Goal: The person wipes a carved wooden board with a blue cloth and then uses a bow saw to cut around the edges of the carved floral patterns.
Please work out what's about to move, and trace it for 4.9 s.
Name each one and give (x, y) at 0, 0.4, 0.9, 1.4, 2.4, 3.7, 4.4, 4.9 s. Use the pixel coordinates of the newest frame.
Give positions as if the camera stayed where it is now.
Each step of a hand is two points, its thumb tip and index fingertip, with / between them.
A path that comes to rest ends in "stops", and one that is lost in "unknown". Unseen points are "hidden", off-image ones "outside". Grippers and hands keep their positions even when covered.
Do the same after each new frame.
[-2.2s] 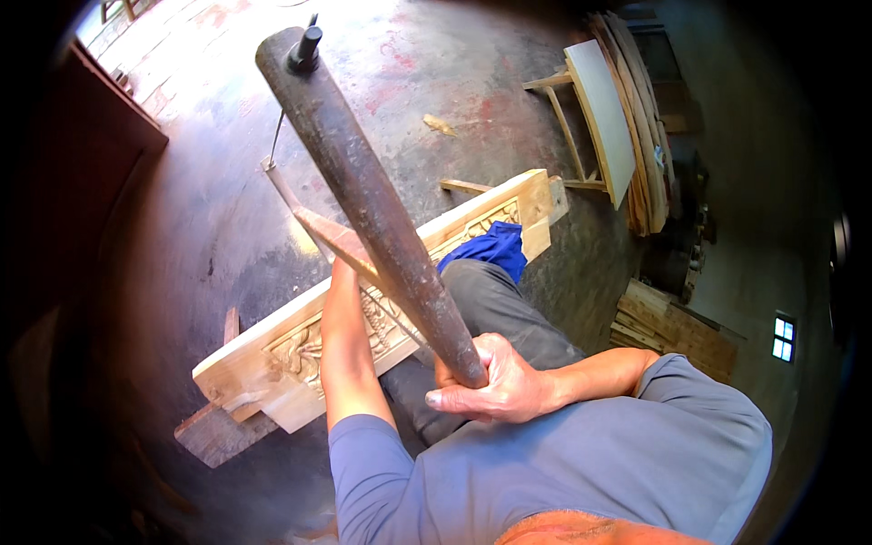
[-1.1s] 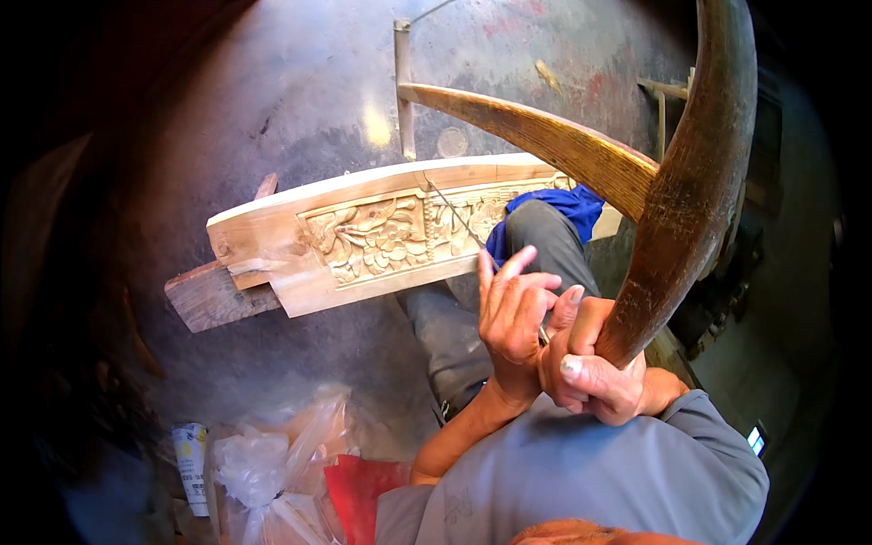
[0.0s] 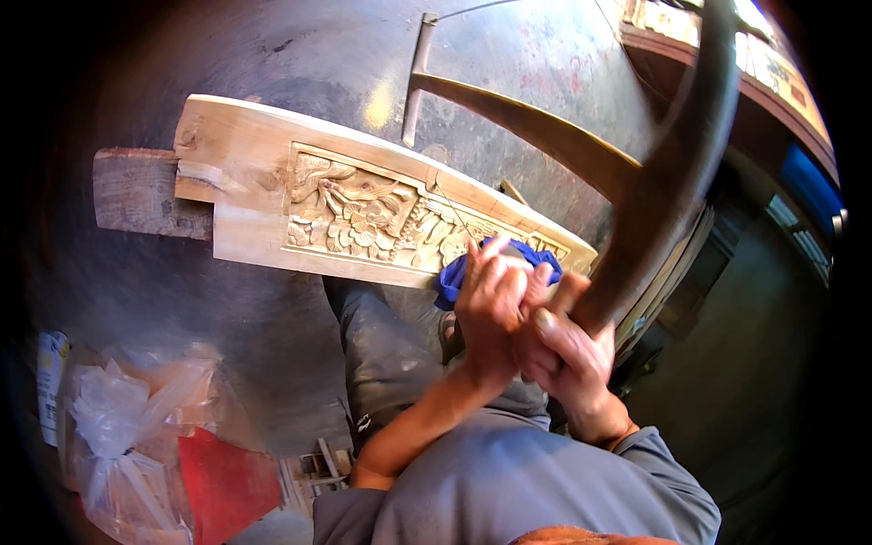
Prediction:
wooden bow saw: (538, 127) (524, 126) (527, 136) (527, 128) (524, 140) (476, 112) (496, 118) (460, 100)
left hand: (547, 270)/(529, 288) (545, 265)/(524, 289) (540, 278)/(510, 298) (486, 257)/(476, 286) (483, 257)/(477, 286) (465, 224)/(469, 245) (474, 229)/(480, 258) (467, 206)/(472, 227)
right hand: (549, 319)/(561, 332) (554, 320)/(565, 337) (527, 333)/(545, 345) (530, 306)/(538, 330) (526, 334)/(537, 348) (499, 270)/(509, 289) (510, 285)/(536, 301) (488, 239)/(505, 259)

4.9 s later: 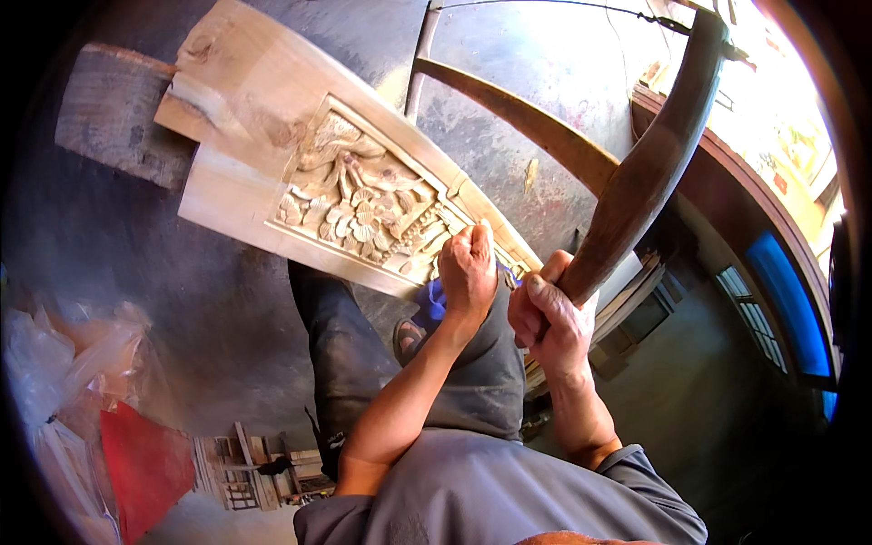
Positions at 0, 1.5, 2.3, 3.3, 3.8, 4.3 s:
wooden bow saw: (525, 117) (562, 162) (550, 130) (583, 164) (568, 152) (516, 107)
left hand: (484, 225)/(481, 248) (476, 246)/(471, 279) (490, 250)/(480, 240) (575, 334)/(556, 340) (560, 303)/(539, 311) (513, 243)/(504, 231)
right hand: (537, 275)/(542, 297) (559, 304)/(553, 337) (555, 261)/(556, 293) (606, 348)/(598, 370) (580, 305)/(574, 332) (523, 224)/(526, 250)

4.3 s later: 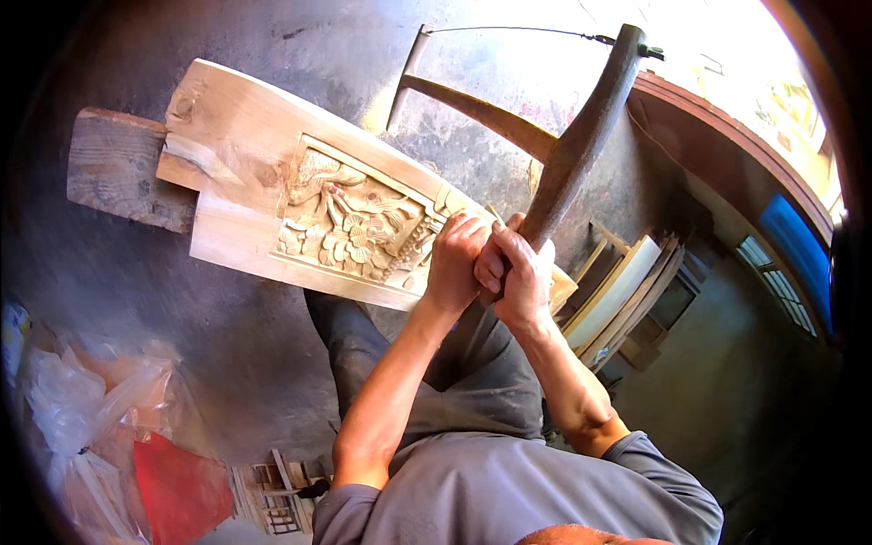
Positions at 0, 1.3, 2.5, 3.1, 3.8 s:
wooden bow saw: (484, 114) (476, 109) (500, 111) (499, 116) (503, 120)
left hand: (505, 246)/(494, 235) (403, 195)/(387, 159) (391, 193)/(374, 160) stops
right hand: (503, 226)/(511, 250) (479, 178)/(480, 189) (452, 175)/(455, 200) (453, 171)/(455, 186) (463, 172)/(460, 176)

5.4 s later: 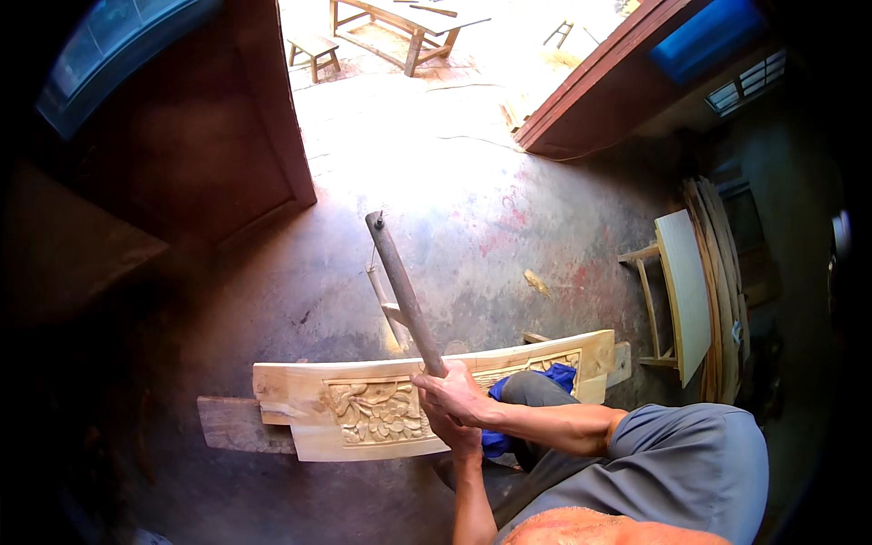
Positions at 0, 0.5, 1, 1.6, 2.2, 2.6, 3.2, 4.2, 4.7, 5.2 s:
left hand: (461, 392)/(428, 379) (473, 385)/(440, 377) (478, 376)/(438, 370) (467, 377)/(450, 374) (474, 379)/(468, 388) (467, 374)/(460, 380) (474, 379)/(467, 383) (468, 378)/(460, 382) (465, 376)/(456, 376) (458, 373)/(449, 374)
right hand: (409, 377)/(425, 388) (432, 378)/(452, 391) (432, 374)/(452, 381) (431, 377)/(448, 385) (439, 386)/(453, 392) (435, 373)/(450, 381) (442, 376)/(459, 387) (445, 371)/(463, 381) (447, 371)/(458, 382) (438, 367)/(450, 383)

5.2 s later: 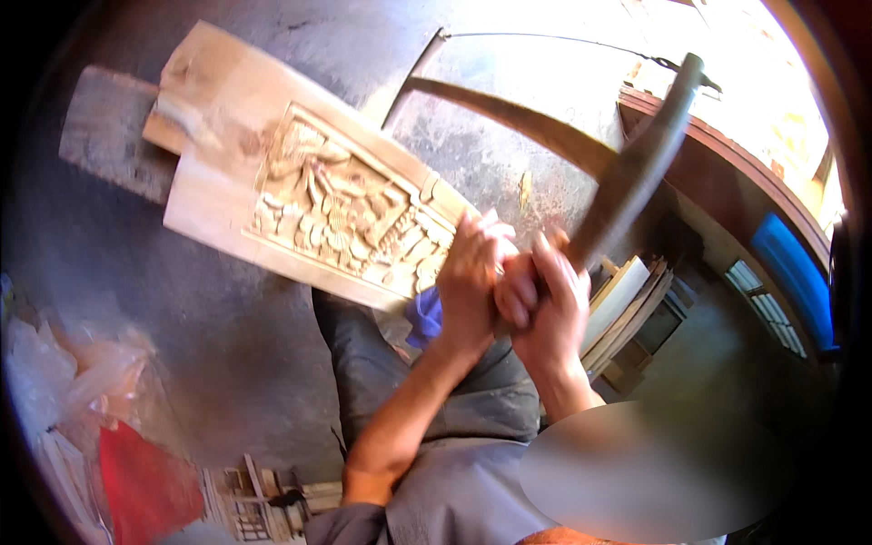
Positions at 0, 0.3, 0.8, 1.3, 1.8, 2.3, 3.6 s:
wooden bow saw: (518, 119) (572, 146) (569, 156) (475, 96) (450, 86) (467, 95) (467, 95)
blue cloth: (426, 313) (426, 313) (426, 313) (426, 313) (426, 313) (426, 313) (481, 318)
left hand: (529, 260)/(510, 247) (549, 284)/(531, 284) (530, 282)/(518, 285) (379, 189)/(340, 143) (361, 181)/(330, 141) (364, 182)/(335, 142) (330, 170)/(318, 133)
right hand: (545, 246)/(542, 280) (589, 291)/(578, 325) (564, 289)/(555, 318) (459, 193)/(465, 214) (444, 165)/(444, 177) (499, 244)/(496, 247) (469, 318)/(491, 306)

